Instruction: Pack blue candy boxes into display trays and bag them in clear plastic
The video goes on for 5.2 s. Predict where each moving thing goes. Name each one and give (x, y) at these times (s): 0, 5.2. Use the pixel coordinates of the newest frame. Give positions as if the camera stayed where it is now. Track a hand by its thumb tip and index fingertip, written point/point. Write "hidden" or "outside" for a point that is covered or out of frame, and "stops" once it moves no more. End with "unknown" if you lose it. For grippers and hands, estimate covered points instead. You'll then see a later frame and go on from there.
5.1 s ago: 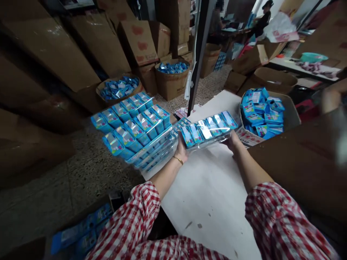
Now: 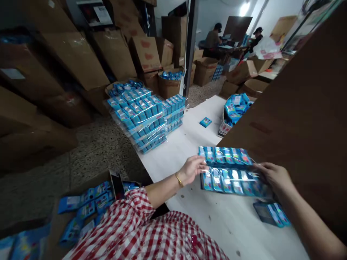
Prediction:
pair of plastic-wrapped rows of blue candy boxes: (230, 172) (190, 131)
left hand: (206, 160)/(205, 160) (233, 201)/(224, 202)

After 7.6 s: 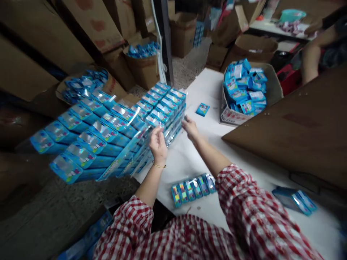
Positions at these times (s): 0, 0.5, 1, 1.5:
plastic-wrapped row of blue candy boxes: (194, 189) (194, 191) (201, 193) (173, 66)
left hand: (162, 133)/(160, 128) (175, 195)/(169, 193) (180, 193)/(177, 188) (73, 51)/(96, 57)

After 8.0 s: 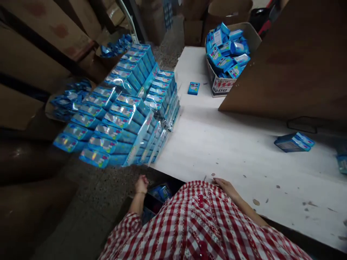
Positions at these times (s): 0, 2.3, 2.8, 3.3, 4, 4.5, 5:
plastic-wrapped row of blue candy boxes: hidden outside outside (316, 124) (148, 66) (147, 70) hidden
left hand: (148, 169)/(150, 170) outside outside (257, 117)/(251, 123) (129, 71)/(132, 79) (120, 79)/(122, 81) (252, 143)/(242, 129)

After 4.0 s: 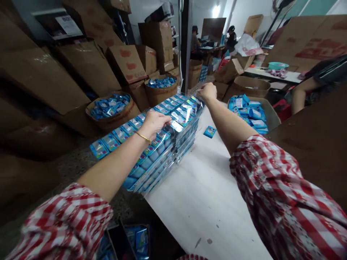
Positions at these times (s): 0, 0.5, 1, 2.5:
left hand: (172, 118)/(171, 122) (163, 119)/(163, 120) (265, 220)/(254, 197) outside
right hand: (198, 83)/(198, 87) (206, 123)/(203, 121) outside unknown

